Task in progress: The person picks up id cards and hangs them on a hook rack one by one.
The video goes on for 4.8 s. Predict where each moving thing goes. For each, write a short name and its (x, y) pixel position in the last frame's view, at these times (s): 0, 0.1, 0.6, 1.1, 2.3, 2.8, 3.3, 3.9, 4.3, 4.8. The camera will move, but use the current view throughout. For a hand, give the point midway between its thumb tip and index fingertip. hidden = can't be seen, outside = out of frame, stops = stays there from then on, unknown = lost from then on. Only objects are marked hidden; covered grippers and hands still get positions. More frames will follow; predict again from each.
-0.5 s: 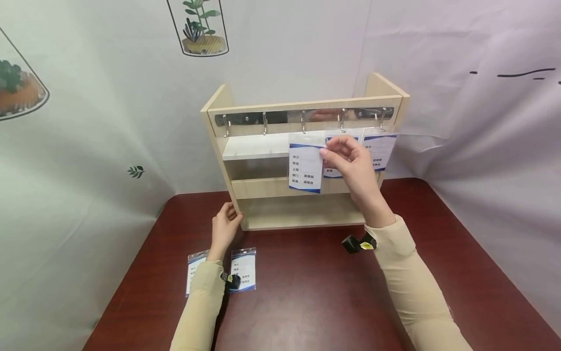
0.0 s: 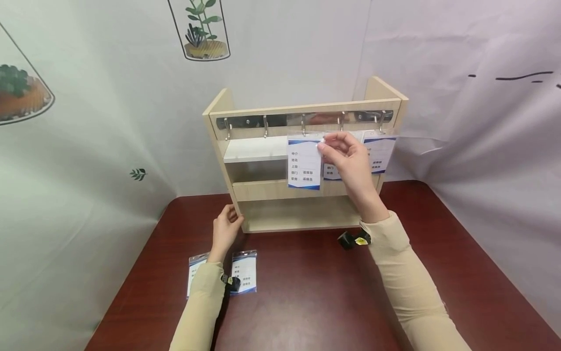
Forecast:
right hand: (318, 141) (318, 140) (318, 139) (318, 138) (317, 139) (317, 139) (317, 139) (317, 140) (318, 142) (330, 147)

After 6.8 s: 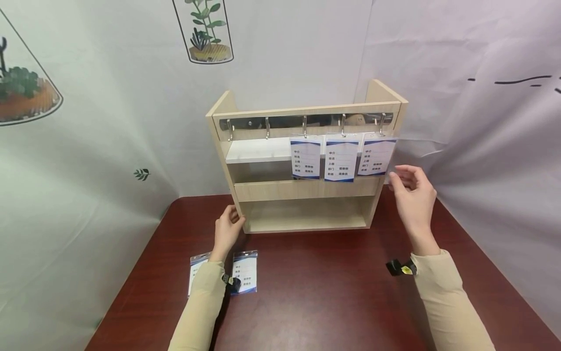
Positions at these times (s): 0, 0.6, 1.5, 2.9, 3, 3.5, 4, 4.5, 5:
left hand: (237, 213) (237, 213) (237, 213) (237, 214) (238, 214) (235, 218) (233, 236) (236, 255) (236, 262)
right hand: (394, 170) (394, 183) (379, 193) (373, 194) stops

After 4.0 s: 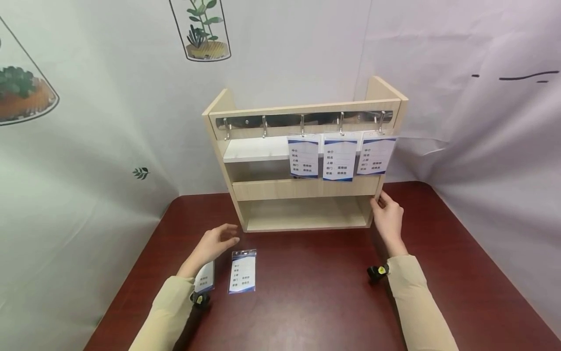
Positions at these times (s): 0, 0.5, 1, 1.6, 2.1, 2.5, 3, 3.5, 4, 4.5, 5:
blue and white ID card: (243, 271) (243, 271) (243, 271) (243, 271) (244, 270) (244, 267) (244, 257) (247, 252) (249, 240) (250, 218) (247, 199)
left hand: (232, 236) (235, 255) (234, 261) (234, 262) (233, 262) (232, 257) (229, 245) (231, 238) (234, 225) (232, 201) (229, 178)

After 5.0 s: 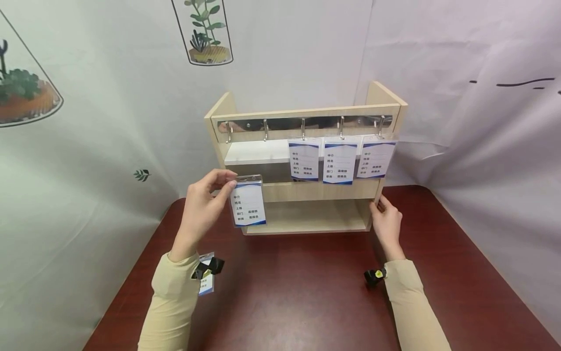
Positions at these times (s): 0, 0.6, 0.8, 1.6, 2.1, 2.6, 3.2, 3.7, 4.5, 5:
blue and white ID card: (248, 201) (257, 180) (263, 174) (270, 167) (271, 167) (272, 167) (273, 167) (274, 166) (272, 161) (270, 160)
left hand: (230, 180) (238, 155) (244, 147) (251, 137) stops

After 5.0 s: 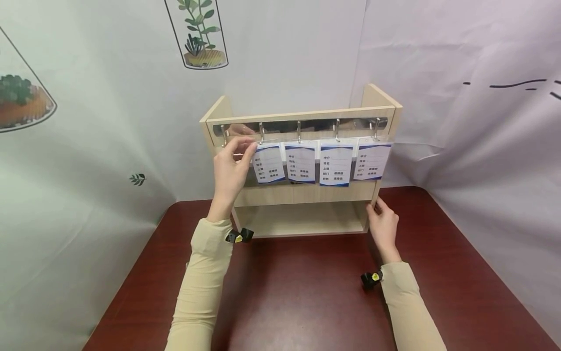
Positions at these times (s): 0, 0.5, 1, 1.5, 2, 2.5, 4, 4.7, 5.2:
left hand: (249, 141) (245, 152) (237, 157) (200, 169) (176, 187) (180, 212) (189, 259) (191, 269) (191, 272)

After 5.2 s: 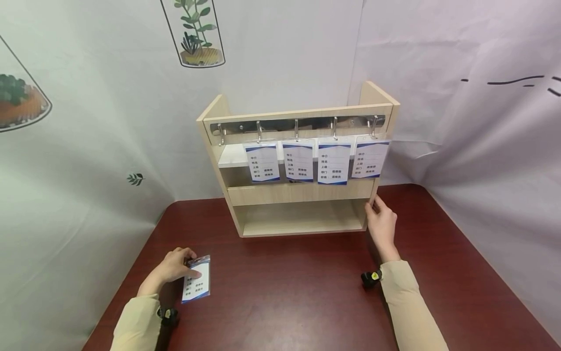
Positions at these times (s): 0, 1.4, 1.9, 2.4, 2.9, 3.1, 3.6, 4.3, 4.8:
blue and white ID card: (196, 279) (200, 253) (201, 242) (202, 216) (207, 193) (212, 188) (216, 175) (223, 170) (222, 172)
left hand: (190, 272) (183, 243) (186, 229) (188, 198) (190, 171) (194, 163) (198, 146) (204, 141) (203, 142)

